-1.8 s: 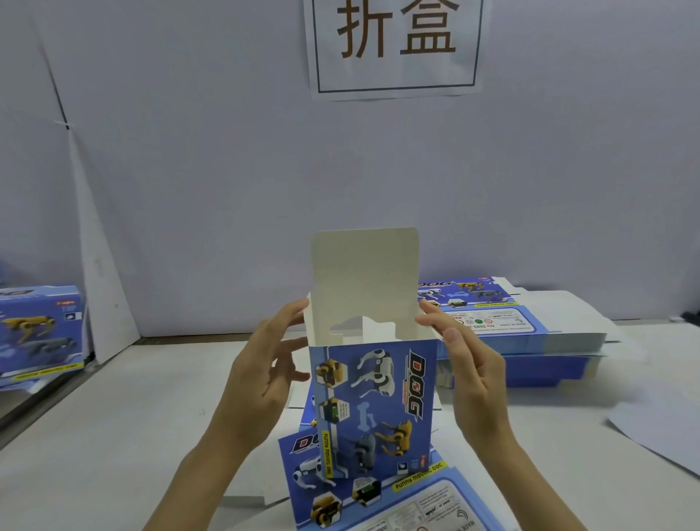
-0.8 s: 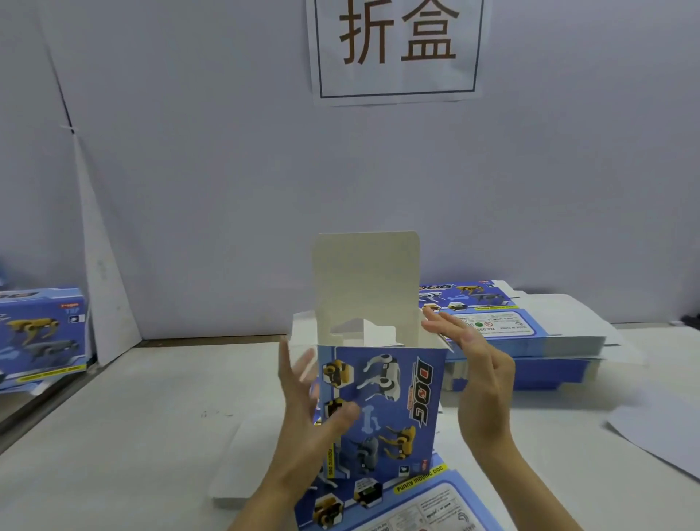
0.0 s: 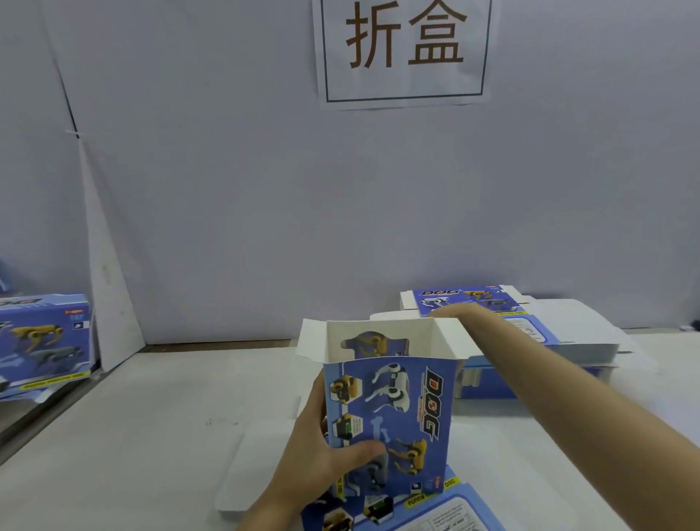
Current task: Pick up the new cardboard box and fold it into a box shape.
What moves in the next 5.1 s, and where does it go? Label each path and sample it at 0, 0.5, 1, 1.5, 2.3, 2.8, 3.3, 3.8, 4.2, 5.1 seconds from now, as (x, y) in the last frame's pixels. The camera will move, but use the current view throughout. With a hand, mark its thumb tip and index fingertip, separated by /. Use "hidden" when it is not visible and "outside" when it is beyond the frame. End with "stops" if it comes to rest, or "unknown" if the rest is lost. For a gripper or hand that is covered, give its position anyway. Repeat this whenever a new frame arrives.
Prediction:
blue robot dog cardboard box: (387, 418) (385, 424) (390, 431) (392, 429) (364, 315) (340, 307) (405, 305) (417, 302) (474, 297) (380, 317)
left hand: (381, 438)/(351, 380) (378, 436)/(353, 382) (378, 436)/(353, 382) (384, 439)/(353, 380) (323, 324)/(335, 335) (301, 313)/(320, 339) (394, 386)/(355, 289) (346, 349)/(330, 282) (409, 376)/(372, 276) (352, 345)/(366, 351)
right hand: (415, 328)/(418, 336) (381, 265)/(377, 239) (382, 240)/(375, 251) (372, 258)/(374, 257) (397, 343)/(427, 259) (380, 357)/(423, 254) (435, 304)/(426, 274) (471, 300)/(450, 274) (459, 328)/(412, 294) (426, 341)/(416, 286)

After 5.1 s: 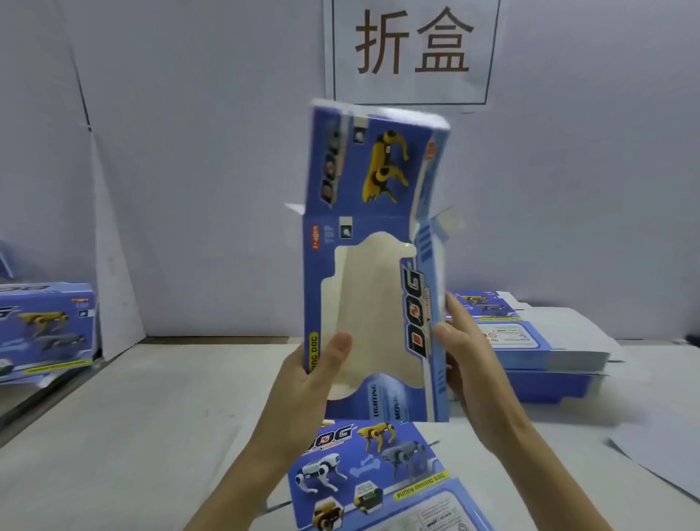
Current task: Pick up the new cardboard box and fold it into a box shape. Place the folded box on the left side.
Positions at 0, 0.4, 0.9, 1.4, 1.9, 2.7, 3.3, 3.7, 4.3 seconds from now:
blue robot dog cardboard box: (374, 307) (390, 304) (142, 225) outside hidden hidden hidden hidden hidden
blue robot dog cardboard box: (383, 482) (383, 482) (383, 482) (348, 489) (360, 432) (427, 269) (418, 313) (400, 317) (413, 313)
left hand: (349, 340)/(362, 347) (353, 372)/(342, 312) (129, 250)/(141, 266) (355, 480)/(347, 442) (326, 363)/(305, 358) (328, 306)/(308, 244) (350, 327)/(328, 266) (324, 334)/(317, 317) (328, 329)/(318, 308)
right hand: (420, 339)/(413, 287) (426, 343)/(416, 299) (371, 352)/(359, 339) (339, 417)/(331, 404) (411, 355)/(406, 323) (445, 300)/(469, 255) (421, 322)/(427, 357) (428, 328)/(421, 339) (437, 324)/(427, 335)

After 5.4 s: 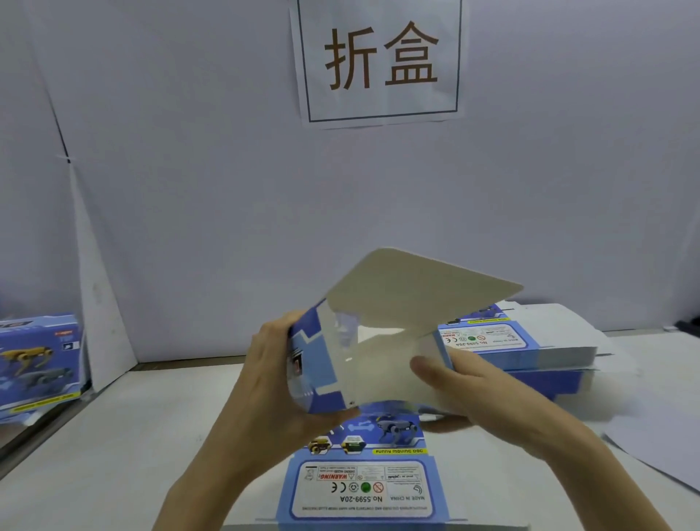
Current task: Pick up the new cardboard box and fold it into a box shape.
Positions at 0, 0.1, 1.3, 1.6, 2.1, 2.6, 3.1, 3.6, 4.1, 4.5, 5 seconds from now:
blue robot dog cardboard box: (374, 350) (378, 340) (363, 355) (390, 320) (362, 343) (368, 350) (340, 352) (339, 366) (345, 369) (332, 361) (326, 357)
left hand: (358, 419)/(321, 326) (362, 403)/(318, 306) (303, 337)/(309, 347) (392, 393)/(294, 260) (376, 427)/(302, 280) (381, 405)/(310, 269) (363, 437)/(321, 286) (381, 438)/(344, 303) (380, 442)/(348, 303) (383, 423)/(332, 292) (386, 418)/(332, 289)
right hand: (406, 356)/(398, 374) (426, 348)/(425, 372) (409, 343)/(416, 372) (443, 309)/(439, 343) (454, 294)/(452, 275) (423, 353)/(389, 373) (463, 298)/(476, 263) (480, 291)/(453, 289) (485, 294)/(456, 294) (415, 315)/(399, 278) (403, 348)/(376, 275)

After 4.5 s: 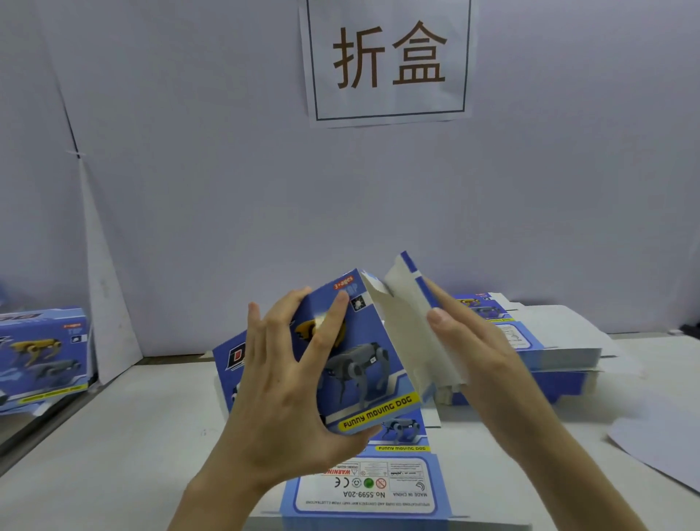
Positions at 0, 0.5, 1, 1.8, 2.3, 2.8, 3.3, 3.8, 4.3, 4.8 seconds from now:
blue robot dog cardboard box: (339, 356) (334, 352) (330, 349) (358, 336) (352, 326) (377, 417) (376, 422) (378, 419) (377, 418) (371, 412)
left hand: (388, 419)/(340, 289) (392, 414)/(340, 285) (379, 405)/(325, 278) (387, 409)/(330, 282) (334, 348)/(367, 345) (362, 440)/(340, 357) (362, 401)/(329, 335) (333, 361)/(308, 300) (305, 390)/(312, 357) (361, 407)/(340, 367)
right hand: (422, 312)/(406, 275) (410, 343)/(384, 272) (353, 386)/(356, 289) (360, 363)/(421, 260) (365, 367)/(462, 256) (429, 307)/(436, 283) (440, 343)/(420, 321) (459, 341)/(430, 323) (446, 364)/(426, 333) (446, 326)/(437, 304)

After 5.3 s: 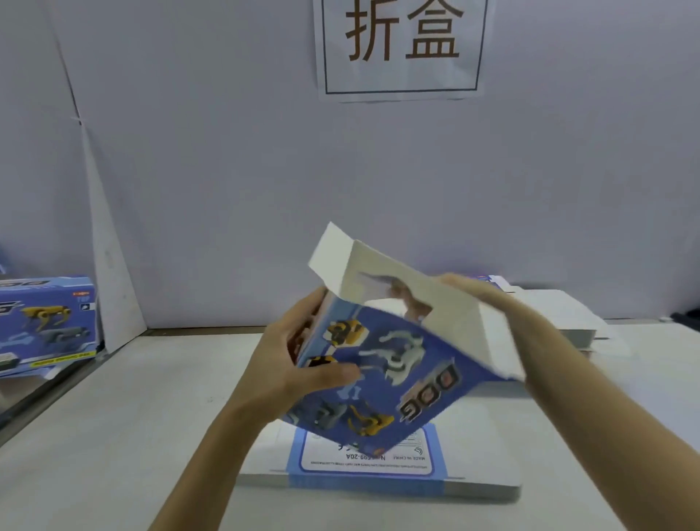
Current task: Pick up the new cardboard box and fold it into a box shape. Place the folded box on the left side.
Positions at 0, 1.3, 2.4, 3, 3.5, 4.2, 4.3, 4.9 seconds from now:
blue robot dog cardboard box: (388, 361) (352, 380) (349, 293) (336, 291) (358, 289) (71, 237) outside outside
left hand: (346, 376)/(345, 315) (333, 375)/(333, 324) (324, 306)/(325, 319) (308, 301)/(317, 330) (311, 324)/(314, 280) (32, 260)/(84, 274) (10, 237)/(56, 248) (363, 480)/(373, 424)
right hand: (395, 290)/(399, 305) (416, 257)/(412, 253) (372, 332)/(400, 279) (374, 331)/(399, 272) (375, 331)/(386, 281) (352, 353)/(353, 308) (351, 352)/(352, 309) (365, 361)/(359, 338)

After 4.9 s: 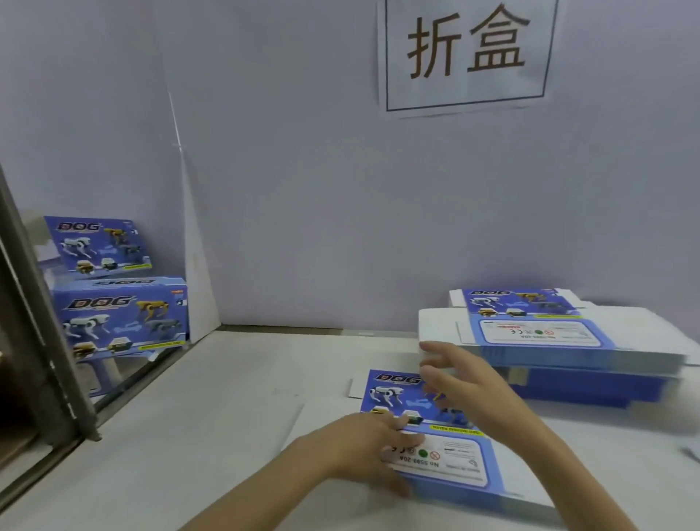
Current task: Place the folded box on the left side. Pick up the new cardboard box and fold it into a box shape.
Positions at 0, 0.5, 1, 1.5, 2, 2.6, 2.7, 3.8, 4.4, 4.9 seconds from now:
blue robot dog cardboard box: (429, 438) (429, 438) (425, 436) (436, 348) (439, 303) (444, 327) (440, 333) (433, 327) (391, 322) (429, 315)
left hand: (415, 483)/(426, 430) (407, 472)/(419, 434) (407, 468)/(416, 437) (392, 364)/(389, 344) (376, 303)/(355, 255) (401, 326)/(372, 296) (402, 328)/(383, 315) (379, 321)/(367, 299) (437, 318)/(398, 275) (410, 313)/(380, 274)
right hand: (420, 366)/(415, 344) (438, 356)/(430, 338) (438, 355)/(428, 341) (536, 279)/(533, 245) (488, 299)/(499, 281) (483, 318)/(463, 321) (489, 312)/(470, 307) (499, 314)/(474, 307) (421, 331)/(393, 303) (483, 305)/(474, 305)

